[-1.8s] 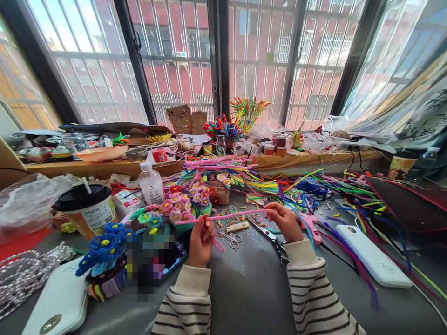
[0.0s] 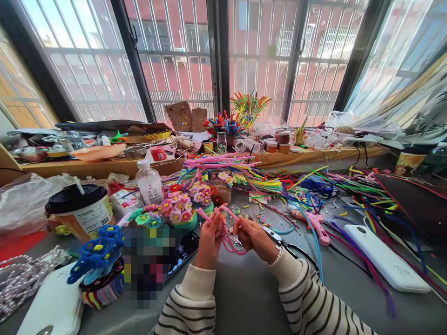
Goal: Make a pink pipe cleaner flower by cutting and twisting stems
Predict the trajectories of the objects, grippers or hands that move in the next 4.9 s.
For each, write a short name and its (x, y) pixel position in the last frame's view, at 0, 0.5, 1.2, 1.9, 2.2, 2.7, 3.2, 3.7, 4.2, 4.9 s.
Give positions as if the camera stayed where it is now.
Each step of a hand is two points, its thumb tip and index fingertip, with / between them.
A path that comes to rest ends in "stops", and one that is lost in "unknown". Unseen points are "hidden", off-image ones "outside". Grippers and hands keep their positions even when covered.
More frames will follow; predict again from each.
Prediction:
pink pipe cleaner: (225, 223) (222, 221) (222, 220) (224, 223) (227, 222) (222, 223) (223, 225) (223, 224) (231, 233) (226, 243)
left hand: (220, 215)/(224, 206) (219, 215)/(223, 213) (219, 216)/(224, 212) (224, 219)/(230, 215) (226, 220)/(231, 216) (219, 217)/(224, 213) (219, 217)/(224, 215) (217, 217)/(220, 224) (222, 226)/(225, 232) (215, 250)/(217, 247)
right hand: (242, 218)/(236, 234) (234, 227)/(231, 238) (235, 231)/(231, 247) (235, 229)/(238, 249) (234, 228)/(233, 250) (232, 232)/(240, 250) (233, 232)/(240, 250) (235, 231)/(244, 244) (244, 240)/(257, 248) (249, 239)/(241, 230)

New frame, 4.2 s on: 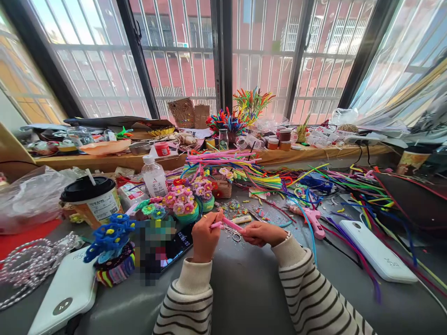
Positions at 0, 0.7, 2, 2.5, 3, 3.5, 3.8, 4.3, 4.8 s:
pink pipe cleaner: (229, 224) (225, 234) (207, 250) (213, 241) (216, 244) (237, 253) (239, 252) (221, 259) (206, 243)
black-handled scissors: (257, 218) hidden (293, 260) (289, 299) (288, 299) (289, 268) (285, 258) (279, 251) (301, 251)
short pink pipe cleaner piece: hidden hidden hidden hidden hidden hidden hidden (245, 259) (240, 246)
left hand: (222, 217)/(224, 224) (214, 239)/(216, 237) (195, 265)/(193, 258) (202, 261)/(202, 252) (208, 262)/(207, 252) (224, 270)/(224, 261) (226, 271)/(226, 265) (220, 266)/(220, 260) (220, 247)/(213, 242)
right hand: (242, 231)/(254, 239) (246, 230)/(239, 222) (301, 272)/(289, 270) (334, 331)/outside outside (331, 290)/(293, 304) (313, 281)/(292, 296) (291, 265)/(286, 275) (306, 264)/(301, 272)

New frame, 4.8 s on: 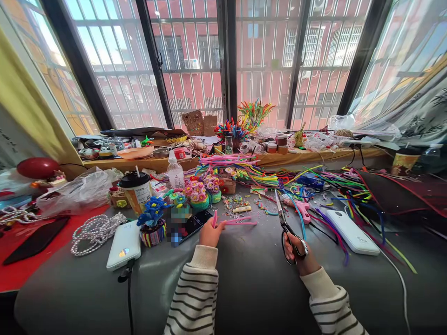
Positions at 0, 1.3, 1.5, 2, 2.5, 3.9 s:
pink pipe cleaner: (215, 220) (225, 211) (233, 226) (240, 221) (248, 225) (246, 220)
black-handled scissors: (285, 225) (262, 242) (262, 233) (264, 226) (265, 223) (260, 219)
left hand: (225, 221)/(220, 220) (222, 224)/(226, 218) (229, 232)/(234, 227) (231, 233)/(232, 228) (242, 240)/(242, 240) (236, 237)/(239, 238)
right hand: (287, 233)/(285, 241) (294, 257)/(271, 275) (290, 247)/(267, 263) (291, 244)/(267, 254) (285, 246)/(264, 248) (272, 239)/(261, 242)

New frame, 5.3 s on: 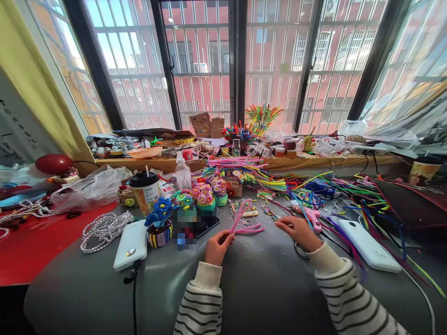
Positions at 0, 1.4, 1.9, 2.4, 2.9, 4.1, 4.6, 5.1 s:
pink pipe cleaner: (237, 218) (221, 216) (224, 217) (222, 219) (222, 219) (223, 220) (218, 217) (238, 213)
left hand: (235, 235)/(235, 235) (236, 216)/(226, 221) (237, 218)/(227, 223) (235, 218)/(226, 223) (234, 218)/(225, 223) (232, 218)/(224, 224) (235, 219)/(225, 223) (249, 229)/(241, 233)
right hand: (277, 225)/(275, 226) (255, 208)/(248, 207) (249, 212)/(245, 214) (248, 215)/(244, 218) (246, 219)/(241, 219) (242, 224)/(241, 224) (241, 224)/(238, 228) (245, 218)/(241, 216)

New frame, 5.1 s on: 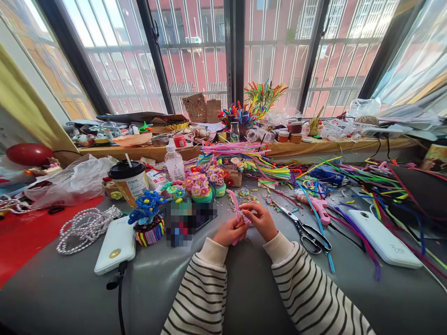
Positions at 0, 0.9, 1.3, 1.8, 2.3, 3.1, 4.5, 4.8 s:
pink pipe cleaner: (237, 207) (246, 205) (243, 207) (236, 208) (235, 208) (230, 209) (219, 217) (225, 206)
left hand: (249, 225)/(240, 229) (235, 206)/(237, 204) (233, 208)/(233, 208) (236, 210)/(234, 203) (232, 208)/(232, 207) (229, 207)/(229, 207) (215, 204)/(219, 210) (228, 206)/(228, 203)
right hand: (244, 212)/(240, 209) (257, 202)/(253, 200) (260, 200)/(256, 196) (246, 211)/(245, 212) (245, 212)/(243, 206) (242, 215)/(240, 215) (249, 214)/(247, 215) (250, 210)/(247, 209)

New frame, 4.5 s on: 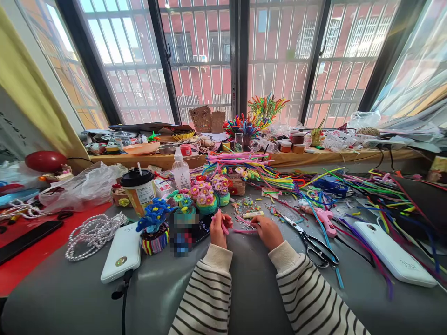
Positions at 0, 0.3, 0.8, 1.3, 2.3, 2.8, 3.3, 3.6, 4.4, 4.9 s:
pink pipe cleaner: (224, 226) (231, 215) (242, 215) (243, 219) (238, 220) (236, 217) (237, 214) (235, 212) (235, 216) (239, 219)
left hand: (221, 212)/(224, 219) (234, 215)/(234, 212) (236, 217)/(240, 217) (242, 220)/(243, 220) (238, 219)/(236, 218) (235, 217)/(234, 218) (229, 213)/(234, 211) (230, 215)/(234, 211) (232, 215)/(233, 214) (237, 217)/(238, 215)
right hand: (255, 224)/(253, 225) (255, 219)/(252, 219) (258, 215)/(254, 216) (264, 211)/(262, 207) (245, 230)/(245, 218) (249, 223)/(247, 223) (254, 217)/(252, 217) (253, 219)/(249, 216) (251, 220)/(250, 218) (247, 225)/(246, 225)

